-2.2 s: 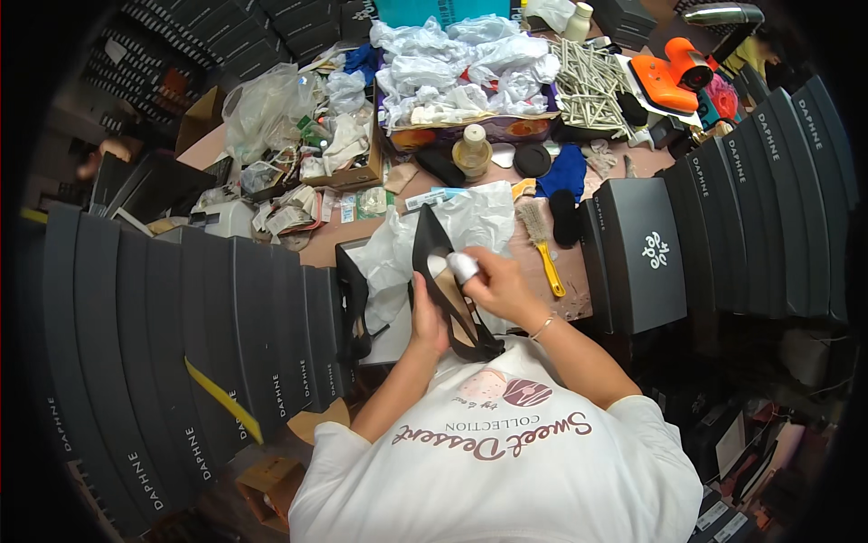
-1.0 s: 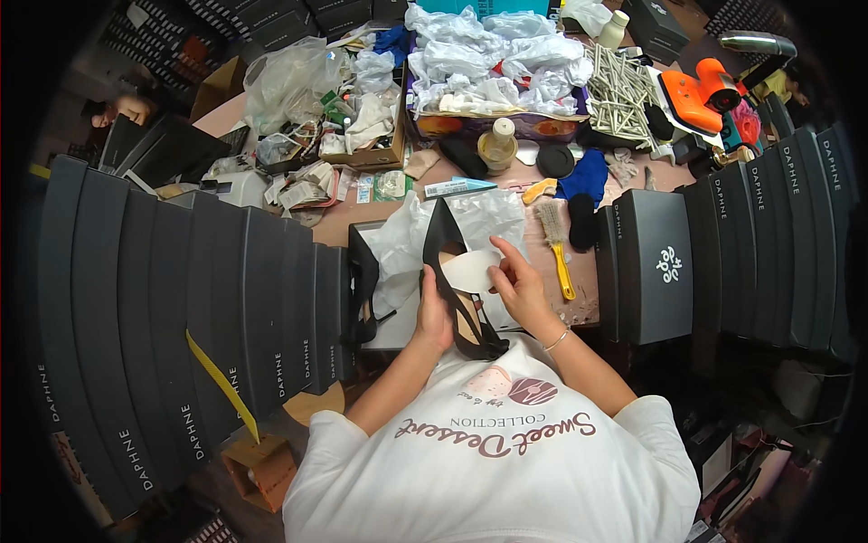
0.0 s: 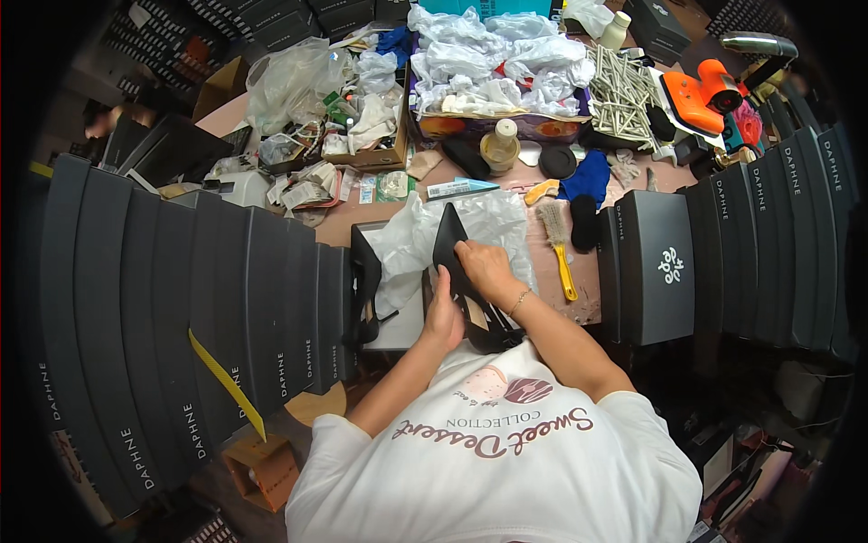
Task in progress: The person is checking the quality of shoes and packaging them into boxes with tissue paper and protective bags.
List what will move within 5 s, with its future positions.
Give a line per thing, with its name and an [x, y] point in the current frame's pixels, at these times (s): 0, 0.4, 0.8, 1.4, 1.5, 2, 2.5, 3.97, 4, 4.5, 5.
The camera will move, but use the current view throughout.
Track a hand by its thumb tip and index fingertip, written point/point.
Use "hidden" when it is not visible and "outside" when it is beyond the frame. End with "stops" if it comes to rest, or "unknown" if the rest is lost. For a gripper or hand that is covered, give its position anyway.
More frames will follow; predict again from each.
black pointed slingback high-heel shoe: [462, 276] [423, 285] [446, 284] [476, 281] [478, 277] [470, 273] [471, 274] hidden hidden [470, 257] [470, 257]
black pointed slingback high-heel shoe: [366, 282] [366, 282] [366, 282] [366, 282] [366, 282] [376, 282] [381, 278] [461, 283] [461, 280] [395, 272] [410, 267]
crumpled white tissue wad: hidden hidden [443, 266] [466, 257] [467, 254] [461, 257] [466, 256] hidden hidden hidden hidden
left hand: [434, 266]/[463, 262] [393, 273]/[434, 272] [411, 275]/[452, 267] [455, 270]/[495, 281] [455, 269]/[488, 275] [378, 292]/[362, 278] [378, 299]/[378, 290] [467, 321]/[447, 284] [466, 320]/[447, 283] [388, 276]/[436, 264] [404, 285]/[440, 268]
right hand: [460, 260]/[457, 251] [474, 270]/[468, 247] [442, 279]/[456, 256] [467, 258]/[476, 233] [467, 251]/[474, 229] [474, 286]/[477, 259] [480, 297]/[485, 266] [473, 256]/[466, 205] [470, 254]/[464, 204] [474, 305]/[469, 280] [454, 334]/[449, 302]

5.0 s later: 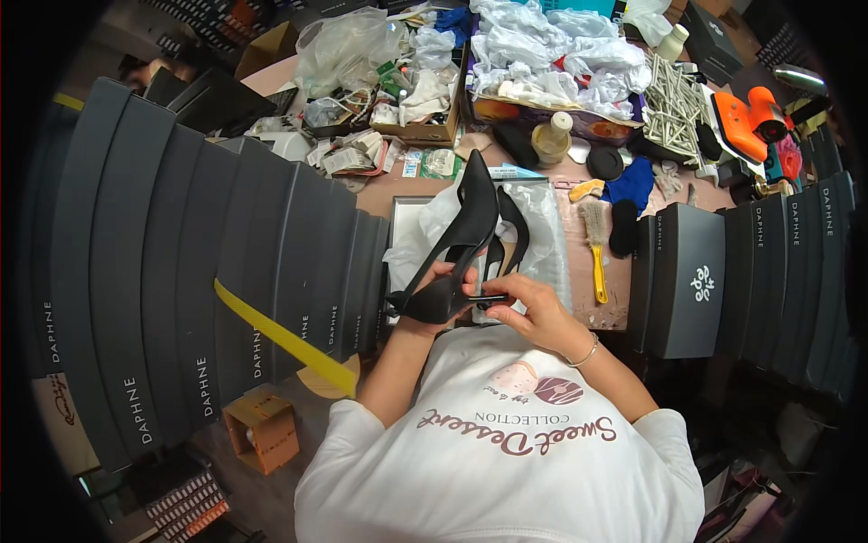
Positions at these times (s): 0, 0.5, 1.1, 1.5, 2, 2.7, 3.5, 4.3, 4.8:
black pointed slingback high-heel shoe: [454, 244] [512, 233] [498, 256] [501, 259] [467, 229] [489, 234] [461, 280] [453, 288] [367, 265]
black oval polishing sponge: [623, 228] [623, 228] [623, 228] [623, 228] [623, 228] [623, 228] [623, 218] [517, 302] [537, 285]
left hand: [443, 263]/[480, 250] [437, 241]/[435, 226] [425, 226]/[434, 226] [416, 235]/[432, 234] [447, 254]/[496, 260] [439, 275]/[472, 255] [444, 254]/[472, 256] [450, 273]/[470, 277] [402, 258]/[424, 254]
right hand: [490, 318]/[489, 286] [548, 271]/[537, 244] [577, 262]/[546, 266] [577, 260]/[536, 263] [501, 333]/[497, 300] [495, 296]/[498, 261] [611, 232]/[620, 220] [549, 324]/[530, 307] [551, 303]/[533, 279]

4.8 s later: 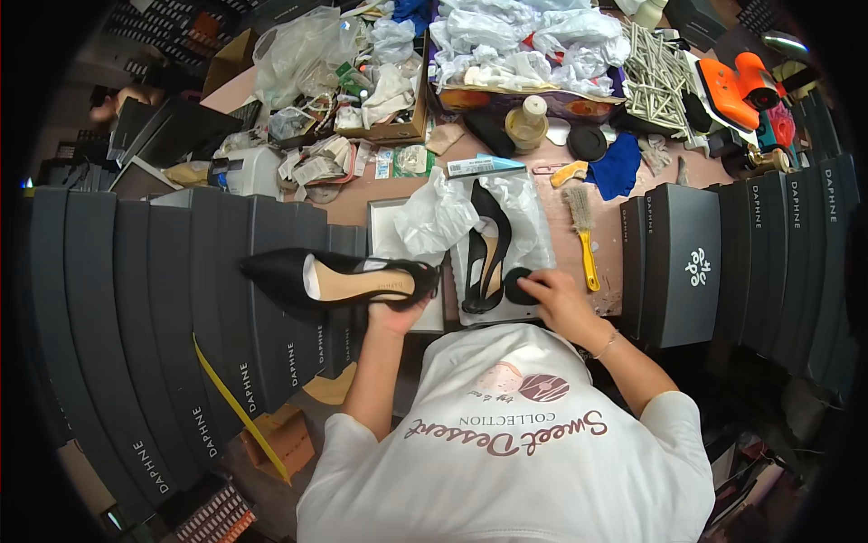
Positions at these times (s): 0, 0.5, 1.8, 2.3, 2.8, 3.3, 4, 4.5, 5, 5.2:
black pointed slingback high-heel shoe: [486, 248] [486, 248] [473, 250] [534, 233] [450, 326] [455, 290] [487, 237] [634, 256] [638, 269] [640, 297]
black pointed slingback high-heel shoe: [346, 281] [377, 273] [402, 247] stops
black oval polishing sponge: [521, 286] [517, 281] [515, 273] [543, 270] [487, 295] [542, 303] [601, 238] stops
white translucent shoe bag: [517, 231] [517, 231] [517, 231] [517, 231] [517, 231] [517, 231] [517, 231] [519, 245] [564, 241] [595, 289]
left hand: [382, 266]/[404, 260] [421, 264]/[446, 265] [450, 270]/[488, 277] [475, 258]/[486, 259] [476, 297]/[497, 286] [432, 268]/[448, 258] [501, 255]/[522, 258] [509, 176]/[501, 178] [450, 189]/[457, 162] [502, 222]/[512, 177]
right hand: [538, 301]/[517, 278] [535, 291]/[520, 260] [510, 311]/[507, 305] [526, 262]/[531, 229] [491, 308]/[479, 274] [541, 326]/[539, 305] [525, 320]/[527, 244] [634, 318]/[622, 264] [674, 306]/[614, 291] [682, 354]/[626, 316]

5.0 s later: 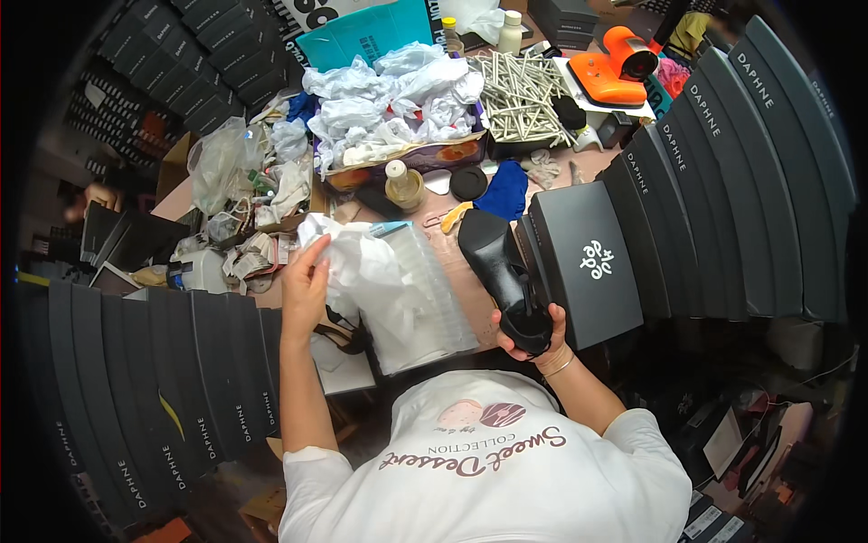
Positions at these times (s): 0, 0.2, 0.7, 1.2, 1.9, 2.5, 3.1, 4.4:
black pointed slingback high-heel shoe: [506, 281] [502, 306] [442, 375] [440, 363] [441, 333] [433, 341] [486, 267] hidden
black pointed slingback high-heel shoe: [342, 330] [342, 330] [342, 330] [342, 330] [342, 330] [342, 330] [342, 330] [385, 300]
white translucent shoe bag: [373, 278] [389, 311] [349, 427] [371, 435] [409, 415] [415, 366] [483, 269] [494, 258]
white translucent shoe bag: [331, 346] [331, 346] [331, 346] [331, 346] [331, 346] [331, 346] [331, 346] [299, 310]
left hand: [329, 261]/[331, 237] [379, 277]/[375, 237] [382, 387]/[393, 368] [417, 423]/[430, 421] [450, 465]/[461, 457] [351, 324]/[362, 310] [490, 369]/[492, 368] [328, 300]/[332, 292]
right hand: [560, 303]/[493, 309] [573, 346]/[500, 328] [455, 401]/[440, 377] [448, 392]/[441, 383] [427, 371]/[426, 344] [429, 374]/[426, 344] [466, 323]/[456, 300] [412, 348]/[398, 314]

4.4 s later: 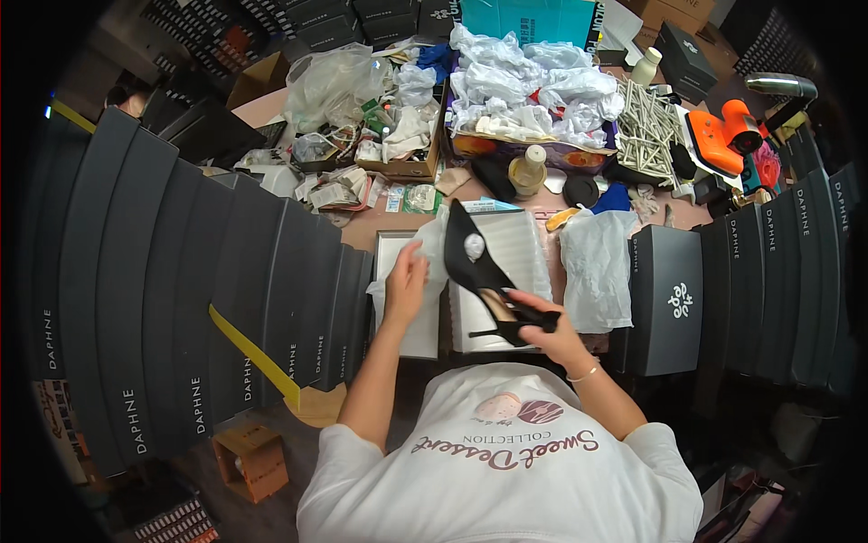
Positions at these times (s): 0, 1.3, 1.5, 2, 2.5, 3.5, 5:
black pointed slingback high-heel shoe: [491, 276] [487, 292] [505, 284] [510, 257] [516, 250] [524, 276] hidden
white translucent shoe bag: [418, 258] [442, 290] [445, 281] [511, 265] [519, 268] [525, 277] hidden
white ribbed foam sheet: [509, 265] [509, 265] [509, 265] [509, 265] [509, 265] [491, 283] [511, 278]
left hand: [426, 257]/[428, 250] [424, 284]/[423, 277] [456, 276]/[451, 267] [530, 337]/[548, 319] [531, 400]/[548, 377] [468, 308]/[472, 270] [459, 310]/[459, 306]
right hand: [519, 332]/[509, 294] [549, 276]/[522, 286] [562, 274]/[537, 279] [553, 302]/[534, 281] [505, 306]/[515, 271] [519, 284]/[508, 280] [517, 333]/[516, 310]

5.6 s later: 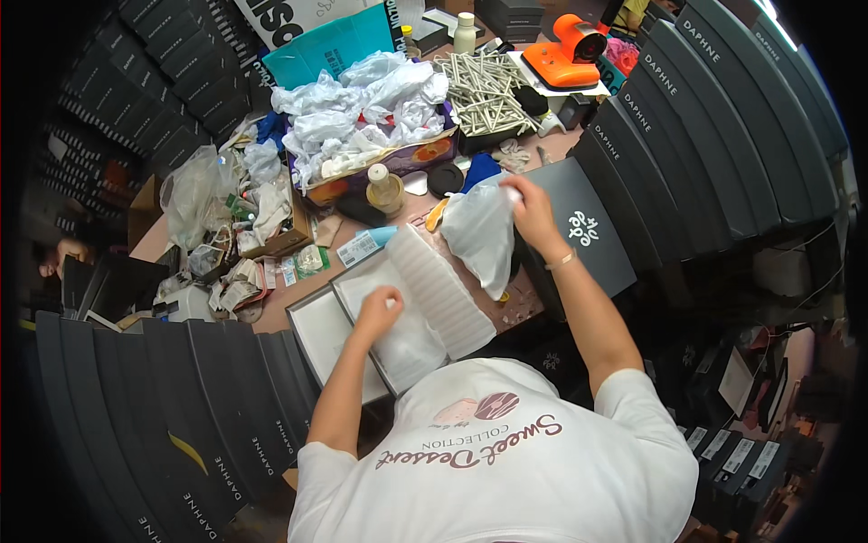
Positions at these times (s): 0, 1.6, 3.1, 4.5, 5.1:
white translucent shoe bag: [483, 233] [397, 306] hidden hidden hidden
dark gray shoebox base: [399, 316] [399, 316] [399, 324] [362, 210] hidden
gray shoebox lid with white interior: [330, 345] [330, 345] [393, 322] [330, 194] hidden
left hand: [401, 304]/[397, 297] [422, 307]/[398, 300] [394, 363]/[382, 354] [301, 288]/[343, 235] [758, 303]/[767, 167]
right hand: [511, 198]/[501, 187] [493, 323]/[488, 317] [434, 322]/[437, 308] [457, 383]/[475, 361] unknown

